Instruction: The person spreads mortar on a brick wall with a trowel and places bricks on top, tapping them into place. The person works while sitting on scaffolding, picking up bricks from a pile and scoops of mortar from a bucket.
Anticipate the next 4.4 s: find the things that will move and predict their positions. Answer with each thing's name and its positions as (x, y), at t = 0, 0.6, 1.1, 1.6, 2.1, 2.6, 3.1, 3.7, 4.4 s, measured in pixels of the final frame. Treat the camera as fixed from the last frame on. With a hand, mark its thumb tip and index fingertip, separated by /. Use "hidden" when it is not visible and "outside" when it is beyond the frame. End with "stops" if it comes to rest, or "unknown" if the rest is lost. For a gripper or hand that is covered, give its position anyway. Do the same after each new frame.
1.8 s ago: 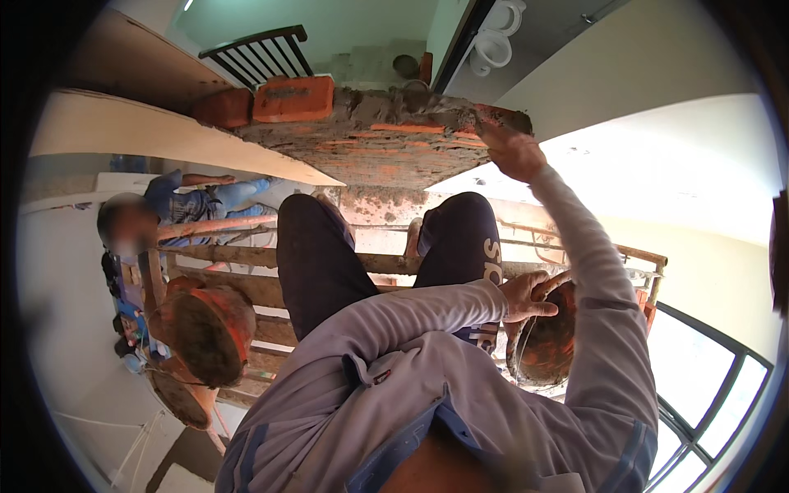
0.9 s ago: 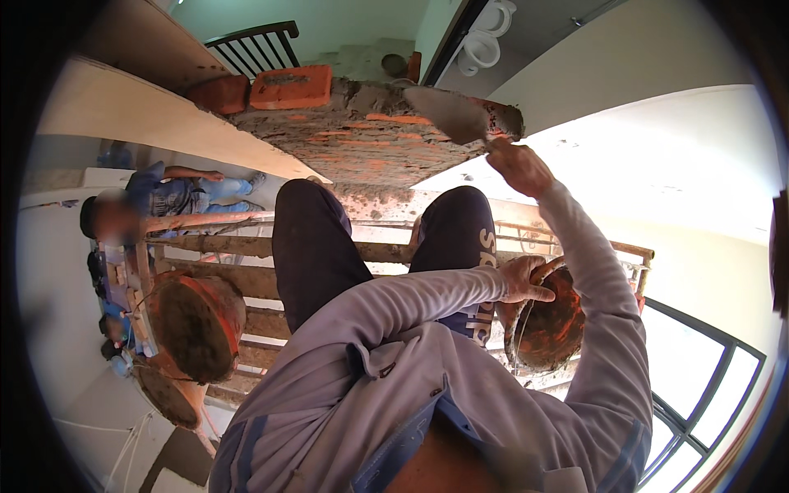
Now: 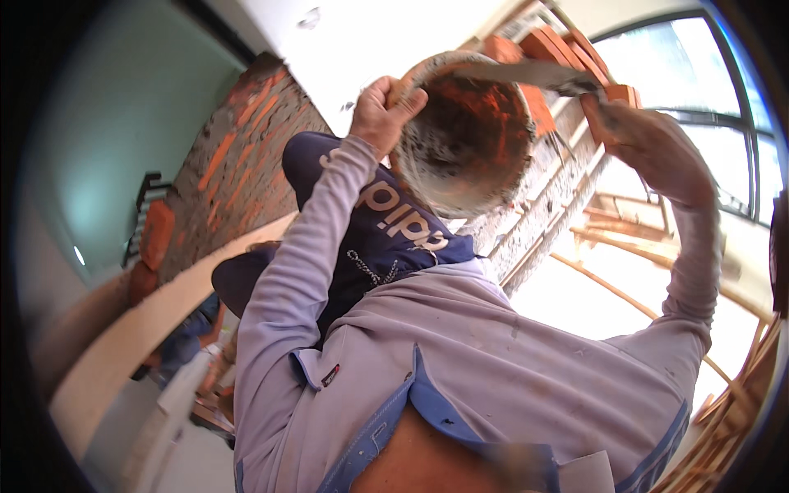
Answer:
steel trowel with wooden handle: (542, 76) (519, 151) (516, 143) (542, 140) (528, 174) (493, 193) (507, 194) (462, 94) (288, 52)
mortar-stained orange bucket: (462, 133) (496, 145) (493, 141) (511, 153) (508, 163) (496, 149) (498, 141) (494, 151) (502, 140)
left hand: (427, 92)/(408, 102) (504, 94)/(486, 87) (487, 86)/(465, 84) (527, 115)/(494, 106) (525, 125)/(500, 120) (488, 99)/(467, 103) (455, 98)/(442, 114) (404, 137)/(418, 141) (404, 141)/(420, 144)
right hand: (613, 143)/(608, 114) (551, 182)/(552, 174) (548, 172)/(542, 164) (562, 161)/(554, 150) (547, 204)/(546, 200) (520, 232)/(516, 222) (546, 221)/(530, 220) (548, 122)/(519, 118) (338, 56)/(331, 54)

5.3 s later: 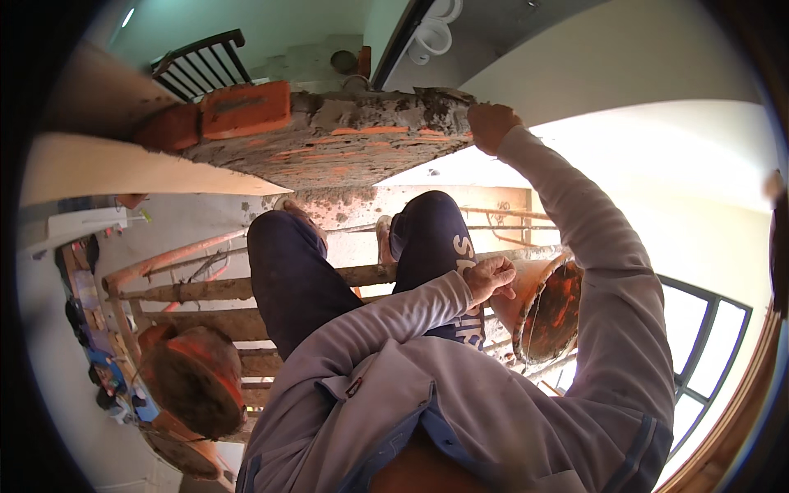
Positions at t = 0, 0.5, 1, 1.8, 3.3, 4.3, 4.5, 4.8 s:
steel trowel with wooden handle: (459, 104) (470, 134) (618, 233) (547, 296) (541, 303) (558, 309) (550, 282) (346, 162)
mortar-stained orange bucket: (542, 308) (542, 308) (542, 308) (544, 287) (543, 289) (535, 262) (530, 271) (529, 287)
left hand: (514, 270)/(513, 274) (513, 268)/(512, 270) (525, 292)/(518, 278) (553, 260)/(556, 244) (561, 295)/(569, 284) (506, 248)/(507, 229) (512, 254)/(512, 229) (518, 280)/(519, 251)
right hand: (486, 122)/(486, 121) (501, 160)/(504, 158) (634, 285)/(635, 267) (551, 320)/(556, 319) (541, 321)/(539, 306) (562, 352)/(555, 330) (576, 346)/(563, 316) (435, 226)/(410, 206)

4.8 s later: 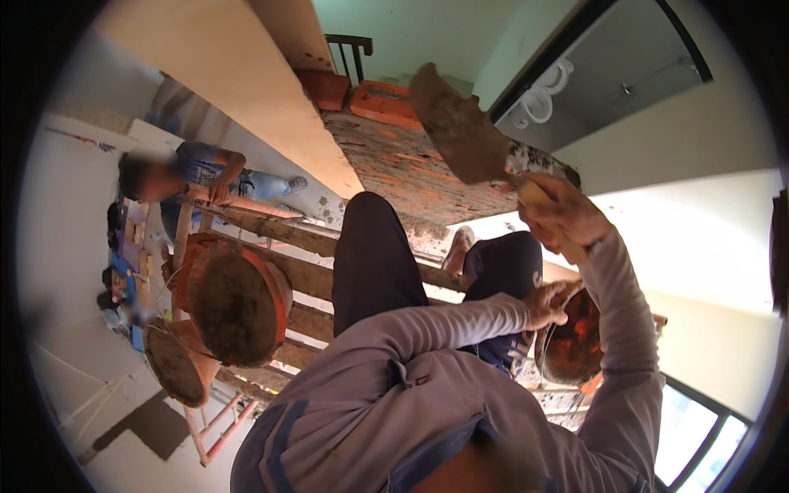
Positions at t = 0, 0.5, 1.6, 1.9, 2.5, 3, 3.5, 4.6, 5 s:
steel trowel with wooden handle: (478, 148) (391, 85) (434, 98) (674, 330) (590, 362) (595, 359) (185, 356) (276, 284) (308, 268)
mortar-stained orange bucket: (571, 335) (554, 355) (573, 341) (580, 313) (575, 338) (611, 224) (111, 340) (110, 289) (139, 266)
left hand: (565, 319)/(572, 295) (559, 329)/(573, 310) (562, 321)/(568, 303) (574, 283)/(572, 278) (600, 351)/(604, 339) (619, 383)/(627, 356) (94, 395)/(103, 388) (88, 274)/(95, 273) (139, 355)/(158, 352)
right hand: (528, 213)/(511, 199) (410, 135)/(411, 116) (475, 177)/(476, 154) (650, 389)/(663, 360) (570, 389)/(574, 377) (594, 358)/(585, 320) (280, 443)/(253, 368) (339, 342)/(319, 306) (369, 337)/(361, 296)

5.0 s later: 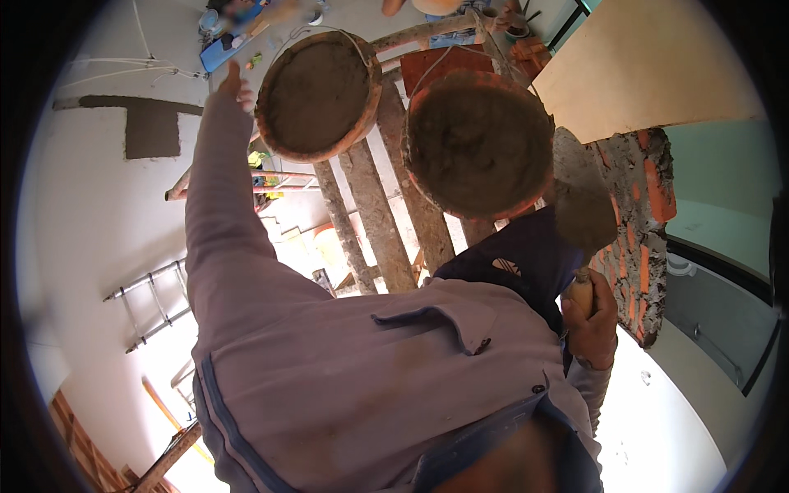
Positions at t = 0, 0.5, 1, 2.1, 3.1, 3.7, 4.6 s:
steel trowel with wooden handle: (583, 216) (580, 236) (492, 216) (375, 196) outside (500, 467) (670, 208)
pale orange bucket full of mortar: (318, 95) (319, 116) (329, 182) (339, 264) (611, 448) (543, 440) (558, 462)
left hand: (253, 56)/(269, 73) (222, 140)/(269, 128) (277, 241)/(312, 203) (194, 225)/(260, 203) (706, 341)/(677, 352) (600, 411)/(577, 408) (650, 152)/(635, 121)
right hand: (570, 300)/(587, 272) (569, 315)/(577, 287) (509, 310)/(514, 273) (389, 279)/(383, 240) (576, 492)/(589, 485) (508, 469)/(511, 471) (663, 226)/(663, 228)

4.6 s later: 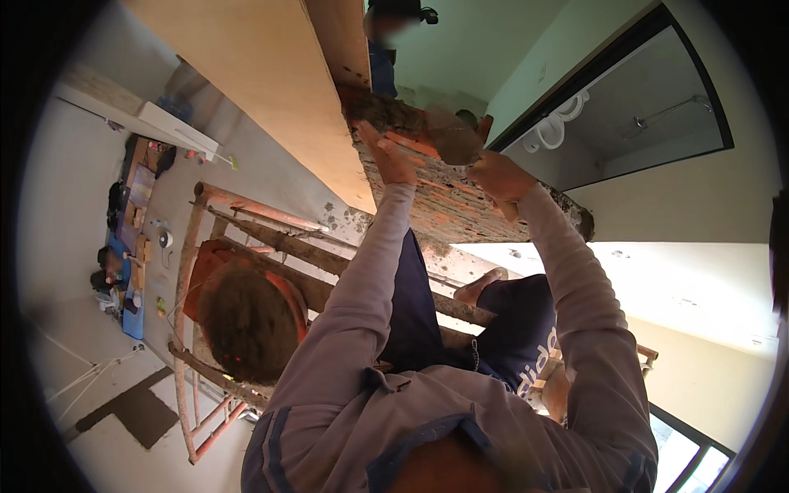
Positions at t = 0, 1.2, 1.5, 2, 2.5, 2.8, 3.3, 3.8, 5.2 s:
steel trowel with wooden handle: (461, 145) (411, 133) (376, 200) (367, 255) (610, 452) (581, 445) (571, 457) (577, 451) (548, 248)
left hand: (381, 141)/(360, 122) (376, 136)/(355, 122) (339, 243)/(324, 205) (246, 362)/(238, 311) (545, 319)/(555, 300) (497, 274)/(499, 262) (459, 265)/(440, 262) (461, 264)/(440, 263) (470, 290)/(461, 285)
right hand: (467, 172)/(477, 165) (441, 166)/(437, 149) (433, 252)/(429, 227) (434, 337)/(425, 314) (599, 475)/(598, 475) (576, 464)/(567, 471) (569, 460)/(558, 468) (556, 468)/(550, 468) (529, 252)/(517, 257)

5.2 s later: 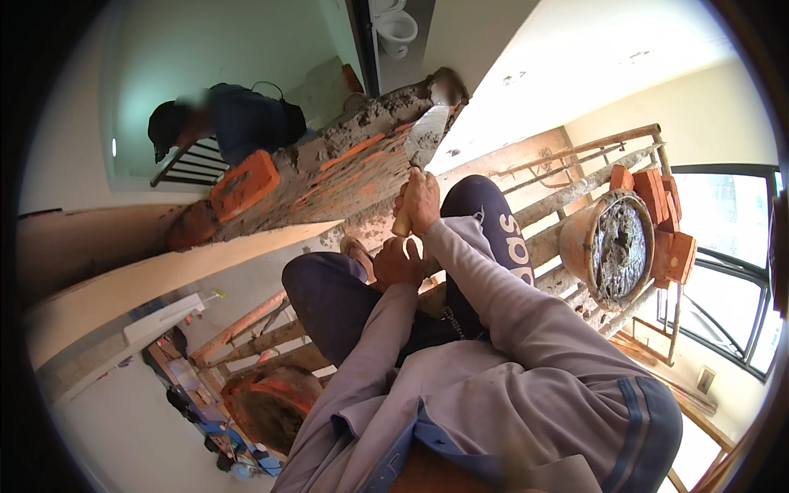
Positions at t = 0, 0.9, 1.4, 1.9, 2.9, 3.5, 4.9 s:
steel trowel with wooden handle: (423, 145) (628, 217) (630, 277) (632, 283) (632, 283) (632, 283) (330, 106)
red clay brick: (679, 256) (679, 256) (679, 256) (678, 257) (596, 321) (291, 126) (303, 134)
left hand: (410, 240)/(402, 242) (415, 243)/(401, 237) (372, 235)/(360, 221) (337, 222)/(327, 213) (557, 350)/(552, 266) (290, 145)/(277, 87) (306, 156)/(305, 102)
right hand: (413, 167)/(413, 178) (612, 283)/(620, 260) (628, 304)/(627, 304) (668, 267)/(683, 273) (578, 330)/(549, 312) (633, 310)/(638, 297) (338, 163)/(336, 155)

